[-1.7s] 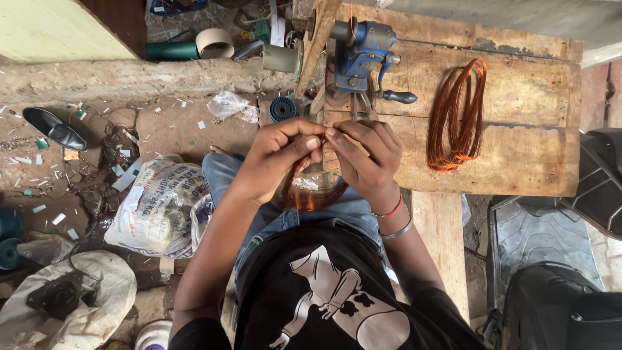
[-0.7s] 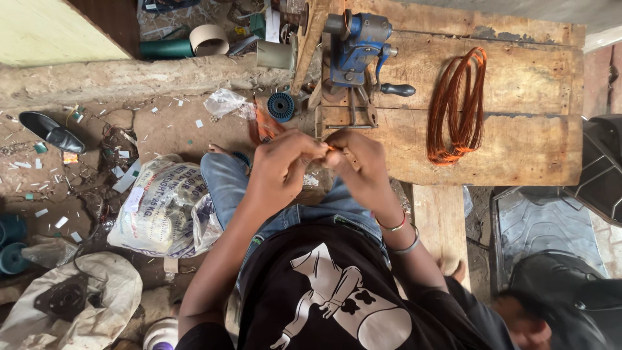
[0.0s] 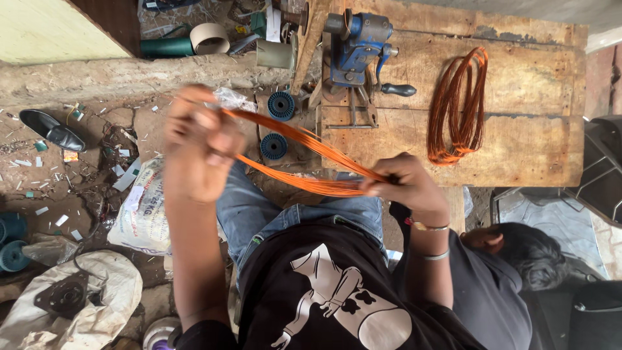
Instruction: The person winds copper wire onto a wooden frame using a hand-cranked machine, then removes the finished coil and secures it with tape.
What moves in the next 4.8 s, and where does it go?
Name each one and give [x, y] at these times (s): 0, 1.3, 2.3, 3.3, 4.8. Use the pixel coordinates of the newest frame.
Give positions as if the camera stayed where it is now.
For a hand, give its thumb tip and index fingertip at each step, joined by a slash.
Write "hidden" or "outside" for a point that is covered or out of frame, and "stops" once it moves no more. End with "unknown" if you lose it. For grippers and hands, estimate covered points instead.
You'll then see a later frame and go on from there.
copper wire coil: [299, 157] [464, 94] [463, 85] [459, 94] [471, 112]
left hand: [215, 120]/[215, 102] [270, 140]/[274, 134] [276, 123]/[281, 120] [303, 93]/[304, 91] [327, 38]/[317, 23]
right hand: [373, 184]/[370, 182] [436, 130]/[449, 121] [435, 119]/[448, 110] [437, 105]/[450, 96] [438, 101]/[445, 100]

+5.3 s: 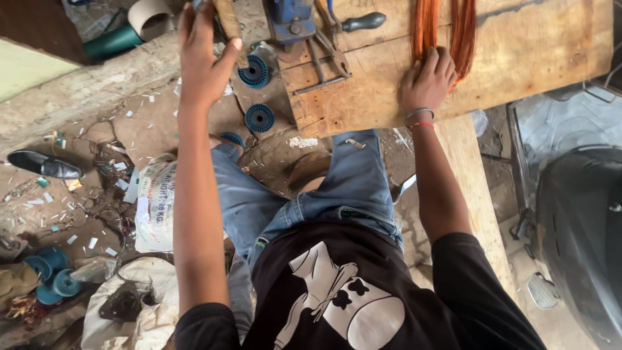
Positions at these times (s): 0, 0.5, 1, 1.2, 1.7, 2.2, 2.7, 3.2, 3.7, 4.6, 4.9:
copper wire coil: [444, 29] [436, 35] [419, 84] stops
wooden winding frame: [225, 17] [207, 34] [211, 37] [224, 52] [213, 33] [208, 61] [203, 40] [228, 29] [219, 20] [197, 46] [207, 22]
blue winder crank with black handle: [363, 21] [363, 21] [358, 66] [364, 70] [380, 78] [387, 29] outside outside [336, 46] outside outside
copper wire coil: hidden hidden hidden hidden hidden hidden hidden [184, 20] [189, 39] [157, 44] [171, 16]
left hand: [235, 42]/outside [192, 57]/[189, 27] [206, 176]/[226, 178] [227, 185]/[244, 191] [230, 187]/[246, 194] [226, 194]/[242, 203] stops
right hand: [417, 62]/[430, 47] [406, 76]/[420, 56] [309, 53]/[316, 63] [312, 55]/[321, 68] [316, 62]/[328, 83] outside/[336, 14] outside outside [313, 72]/[327, 54] outside outside

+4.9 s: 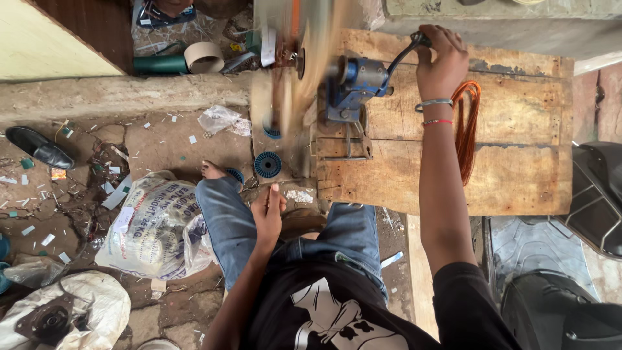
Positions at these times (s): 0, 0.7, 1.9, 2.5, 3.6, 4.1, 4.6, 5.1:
wooden winding frame: [311, 60] [306, 78] [307, 73] [304, 80] [304, 63] [307, 73] [304, 78] [307, 64]
blue winder crank with black handle: [426, 39] [380, 111] [413, 40] [382, 116] [415, 36] [382, 98] [401, 138] [436, 63]
copper wire coil: [289, 49] [281, 78] [276, 65] [274, 79] [283, 47] [284, 80] [273, 74] [283, 43]
right hand: [422, 45]/[424, 32] [380, 112]/[377, 106] [410, 40]/[409, 32] [380, 121]/[378, 112] [408, 40]/[411, 29] [378, 100]/[382, 89] [399, 138]/[397, 131] [432, 54]/[431, 48]

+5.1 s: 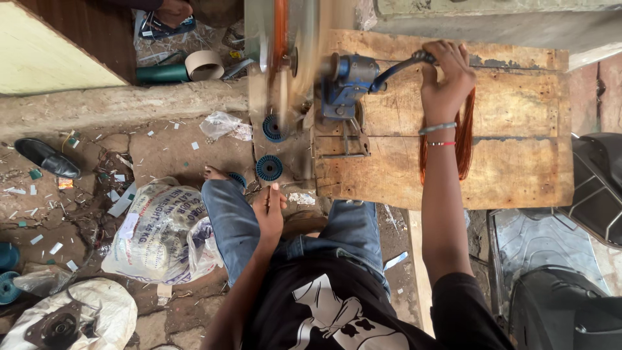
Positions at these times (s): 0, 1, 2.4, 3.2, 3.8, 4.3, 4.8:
wooden winding frame: [303, 63] [303, 79] [305, 80] [302, 73] [304, 70] [303, 69] [299, 63]
blue winder crank with black handle: [430, 56] [382, 124] [387, 76] [420, 114] [412, 35] [378, 102] [400, 133]
copper wire coil: [279, 44] [273, 77] [274, 78] [282, 78] [274, 63] [275, 62] [281, 45]
right hand: [425, 48]/[423, 42] [377, 124]/[373, 119] [384, 83]/[379, 69] [414, 113]/[415, 105] [405, 37]/[405, 25] [374, 103]/[379, 96] [395, 128]/[395, 124]

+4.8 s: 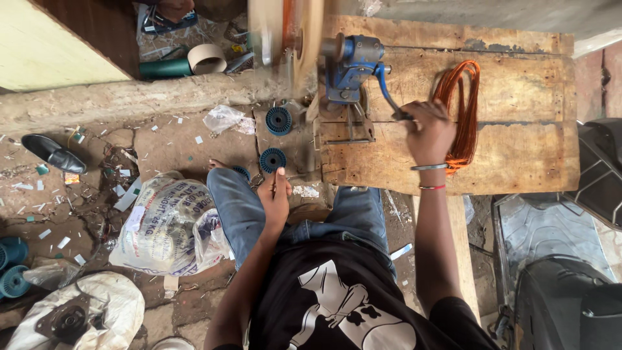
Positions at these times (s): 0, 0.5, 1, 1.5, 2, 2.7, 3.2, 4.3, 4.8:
wooden winding frame: [306, 47] [308, 57] [313, 58] [308, 51] [312, 49] [316, 56] [311, 52] [308, 66] [313, 68]
blue winder crank with black handle: [408, 116] [433, 27] [393, 44] [389, 111] [434, 75] [391, 42] [389, 112] [402, 26] [382, 95]
copper wire coil: [288, 29] [278, 61] [281, 56] [279, 43] [285, 35] [285, 47] [287, 33] [279, 66] [282, 63]
right hand: [402, 112]/[403, 107] [437, 24]/[429, 11] [392, 36]/[389, 37] [391, 117]/[386, 111] [439, 71]/[431, 63] [395, 36]/[391, 33] [389, 114]/[385, 106] [399, 27]/[398, 20] [384, 94]/[380, 89]

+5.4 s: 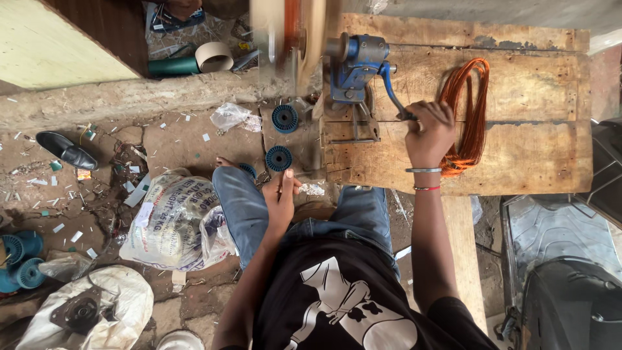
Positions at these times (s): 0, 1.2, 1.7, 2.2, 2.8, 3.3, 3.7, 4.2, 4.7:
wooden winding frame: [311, 49] [315, 68] [311, 69] [309, 81] [312, 104] [271, 83] [267, 90] [279, 99] [281, 99]
blue winder crank with black handle: [412, 115] [395, 50] [387, 98] [398, 105] hidden hidden hidden hidden hidden
copper wire coil: [292, 29] [285, 66] [284, 68] [279, 77] [292, 107] [290, 105] [289, 104] [288, 102] [282, 102]
left hand: [289, 173]/[298, 183] [287, 167]/[296, 184] [280, 144]/[279, 169] [276, 149]/[274, 138] [305, 136]/[305, 118] [281, 71]/[285, 47] [258, 78]/[278, 67] [268, 86]/[276, 74] [262, 92]/[270, 73]
right hand: [414, 116]/[409, 108] [395, 43]/[389, 43] [384, 103]/[383, 97] [329, 145]/[327, 116] [346, 105]/[346, 102] [309, 80]/[291, 49] [294, 67]/[271, 64] [285, 68]/[298, 64] [270, 76]/[278, 56]

